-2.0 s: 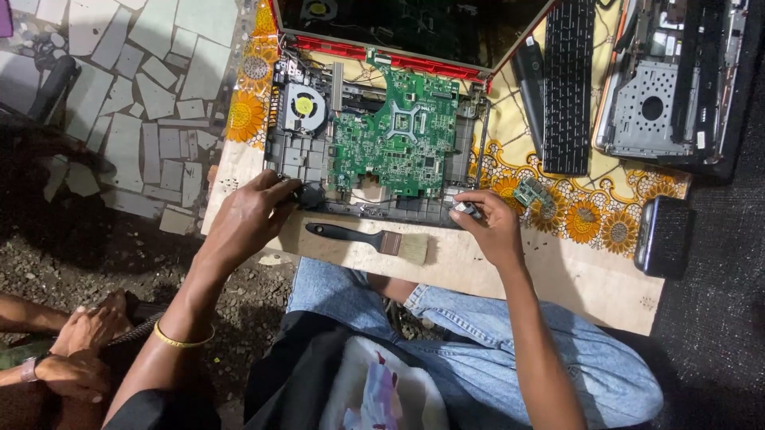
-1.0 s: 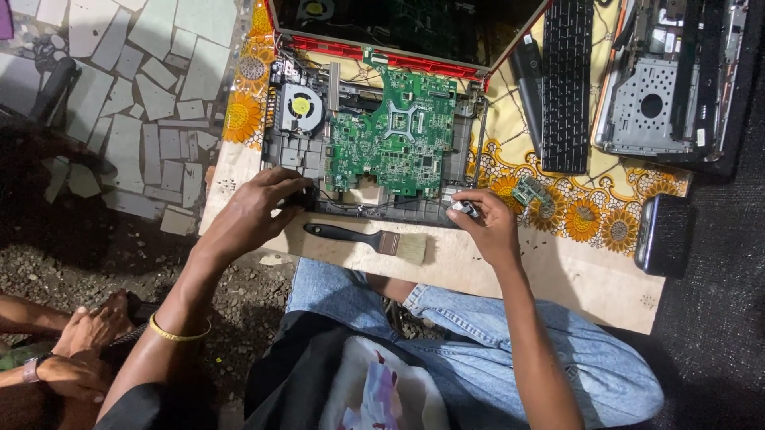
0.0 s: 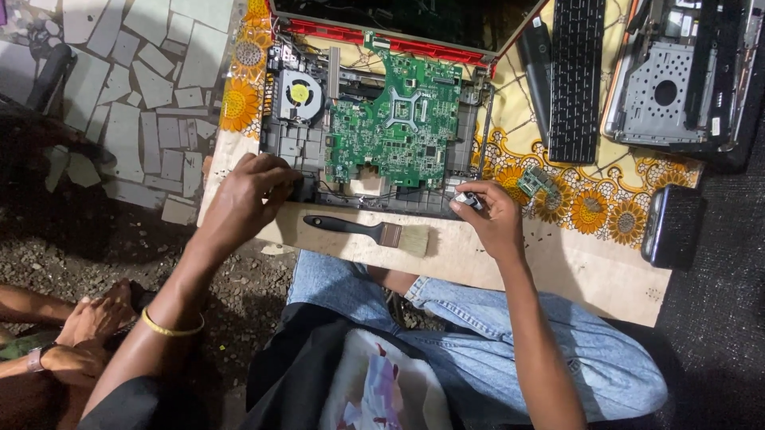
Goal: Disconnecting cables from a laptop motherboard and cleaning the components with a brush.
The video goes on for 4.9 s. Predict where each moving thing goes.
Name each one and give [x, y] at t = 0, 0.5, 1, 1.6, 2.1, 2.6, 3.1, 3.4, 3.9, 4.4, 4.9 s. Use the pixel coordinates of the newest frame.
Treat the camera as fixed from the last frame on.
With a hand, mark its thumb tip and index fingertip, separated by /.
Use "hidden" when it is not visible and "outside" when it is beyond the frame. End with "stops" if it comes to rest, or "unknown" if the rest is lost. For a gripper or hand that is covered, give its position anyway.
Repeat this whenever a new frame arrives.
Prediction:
small black laptop speaker: [304, 189] [304, 188] [305, 188] [302, 186] [304, 183] [308, 186] [278, 187] [305, 234] [307, 241] [297, 190] [290, 187]
left hand: [289, 185]/[299, 177] [295, 182]/[303, 172] [295, 178]/[304, 174] [297, 191]/[302, 175] [301, 194]/[305, 179] [317, 198]/[306, 178] [293, 196]/[293, 171] [296, 181]/[303, 175] [314, 258]/[303, 230] [293, 208]/[297, 170] [300, 199]/[294, 166]

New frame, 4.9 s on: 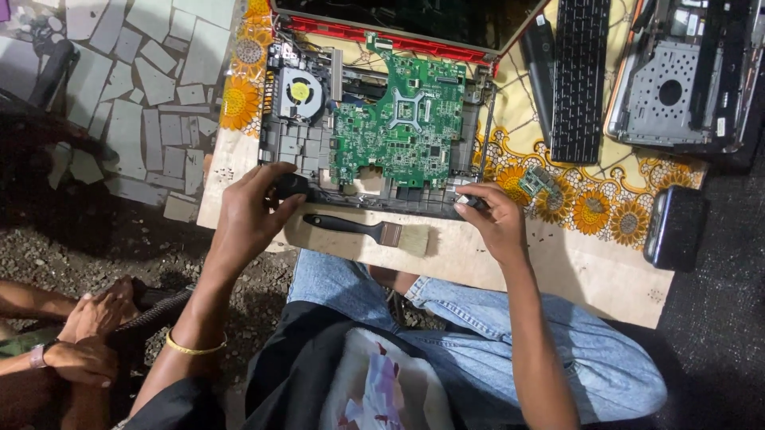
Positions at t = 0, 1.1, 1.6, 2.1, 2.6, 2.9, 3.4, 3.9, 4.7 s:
small black laptop speaker with white label: [471, 202] [465, 205] [462, 207] [463, 210] [463, 212] [463, 211] [454, 210] stops
thin black speaker cable: [373, 201] [363, 199] [367, 201] [369, 202] [368, 205] [367, 205] [358, 204] stops
left hand: [301, 198]/[295, 166] [451, 208]/[466, 188] [443, 215]/[443, 207] [450, 219]/[453, 209] [450, 217]/[451, 210] [451, 215]/[452, 207] [431, 215]/[433, 208] [432, 217]/[435, 215] [435, 216]/[445, 204]
right hand: [456, 206]/[458, 190] [469, 202]/[472, 176] [483, 191]/[486, 185] [469, 201]/[469, 194] [467, 203]/[469, 193] [467, 202]/[470, 193] [467, 203]/[467, 195] [456, 216]/[460, 193] [456, 216]/[458, 193]

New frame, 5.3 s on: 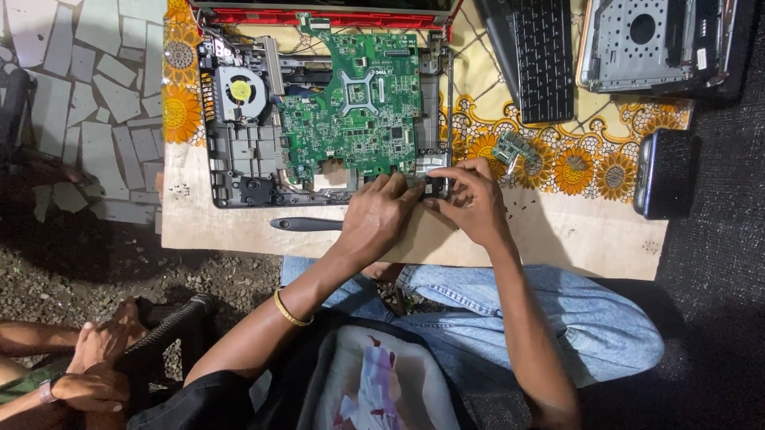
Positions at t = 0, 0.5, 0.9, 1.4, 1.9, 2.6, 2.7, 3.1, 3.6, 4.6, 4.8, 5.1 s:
thin black speaker cable: [331, 196] [332, 197] [331, 195] [341, 194] [316, 193] [319, 197] [321, 195] [331, 195] [332, 196] [386, 199] stops
left hand: [414, 198]/[420, 191] [414, 205]/[426, 182] [402, 210]/[409, 200] [269, 197]/[277, 190] [393, 205]/[392, 205] [391, 207]/[395, 202] [392, 208]/[395, 202] [409, 204]/[412, 203] [415, 198]/[411, 199] [371, 212]/[374, 199] stops
right hand: [429, 200]/[434, 171] [435, 185]/[434, 176] [432, 183]/[435, 174] [437, 184]/[419, 190] [424, 199]/[421, 184] [426, 209]/[420, 198] [428, 211]/[421, 200] [431, 213]/[427, 203] [429, 212]/[425, 198] [406, 209]/[402, 196] stops

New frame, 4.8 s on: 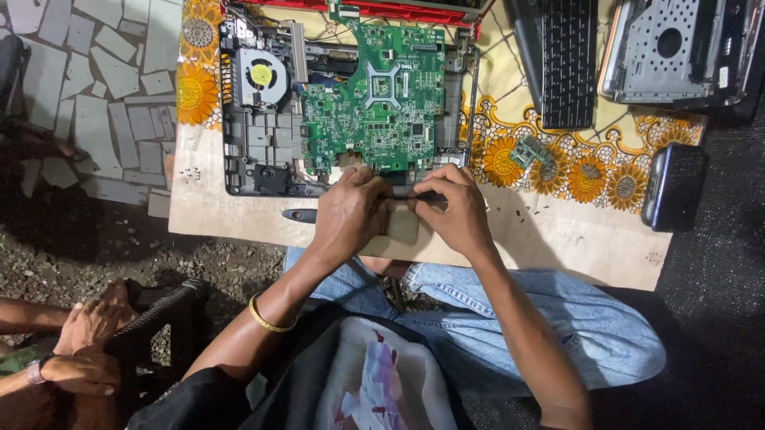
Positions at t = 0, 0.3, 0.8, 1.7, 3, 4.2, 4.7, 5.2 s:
thin black speaker cable: [399, 197] [402, 198] [403, 198] [400, 202] [385, 197] [384, 192] [377, 194] [376, 195]
left hand: [386, 204]/[386, 195] [385, 201]/[385, 197] [386, 191]/[387, 190] [377, 201]/[383, 205] [371, 197]/[376, 196] [368, 195]/[372, 198] [369, 197]/[369, 202] [361, 201]/[368, 197]
right hand: [416, 204]/[414, 193] [420, 201]/[417, 194] [423, 198]/[419, 195] [419, 199]/[417, 202] [402, 190]/[402, 193] [403, 187]/[404, 190] [398, 192]/[402, 194] [396, 188]/[394, 195]

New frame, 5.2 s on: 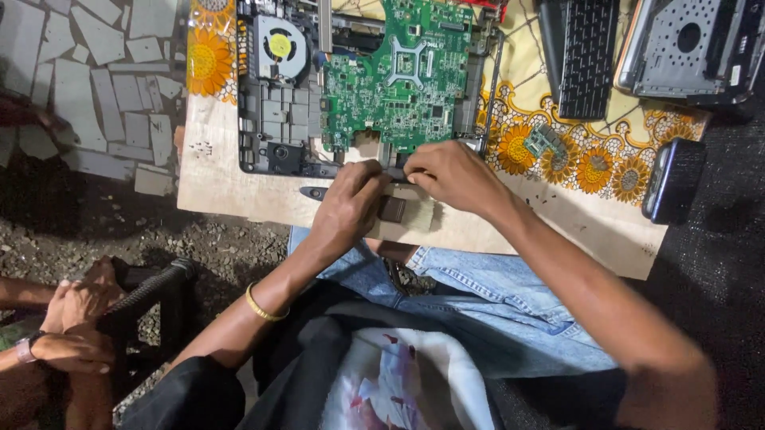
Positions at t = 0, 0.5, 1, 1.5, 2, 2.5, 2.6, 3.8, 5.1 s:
thin black speaker cable: [397, 179] [383, 182] [385, 181] [375, 175] [375, 176] [365, 172] [367, 171] [373, 176] [374, 175]
left hand: [385, 185]/[391, 181] [359, 184]/[364, 177] [369, 181]/[376, 184] [370, 183]/[374, 191] [368, 181]/[372, 188] [368, 182]/[369, 189] [367, 183]/[373, 188] [371, 184]/[369, 193] [363, 184]/[364, 186]
right hand: [415, 174]/[411, 181] [401, 187]/[397, 181] [403, 187]/[400, 183] [395, 174]/[399, 180] [395, 177]/[396, 184] [398, 174]/[392, 181] [396, 176]/[393, 181] [391, 180]/[388, 180] [397, 175]/[393, 175]

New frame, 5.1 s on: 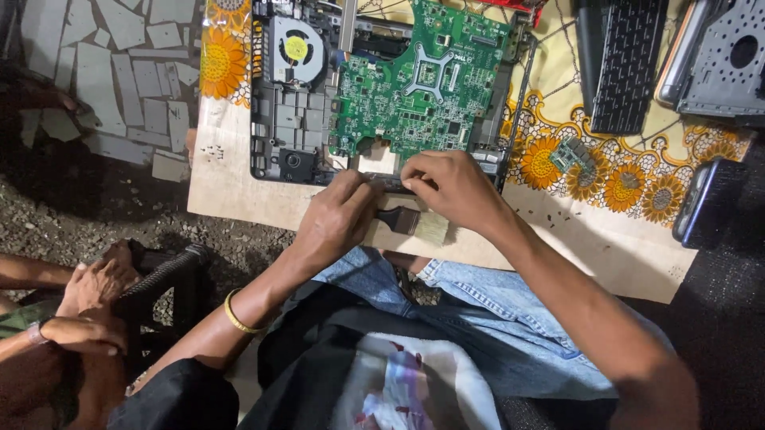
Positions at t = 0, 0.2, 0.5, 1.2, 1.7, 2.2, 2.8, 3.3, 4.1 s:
thin black speaker cable: [388, 183] [369, 182] [370, 181] [374, 182] [373, 169] [375, 178] stops
left hand: [377, 194]/[378, 195] [347, 201]/[350, 194] [347, 190]/[354, 171] [357, 185]/[359, 184] [374, 189]/[366, 187] [365, 191]/[362, 193] [335, 192]/[340, 183] [331, 187]/[338, 179] [368, 217]/[374, 204]
right hand: [412, 183]/[408, 182] [403, 185]/[396, 186] [397, 187]/[390, 188] [387, 192]/[383, 186] [387, 180]/[382, 174] [391, 185]/[380, 187] [394, 177]/[383, 168] [403, 181]/[394, 175] [415, 184]/[404, 178]

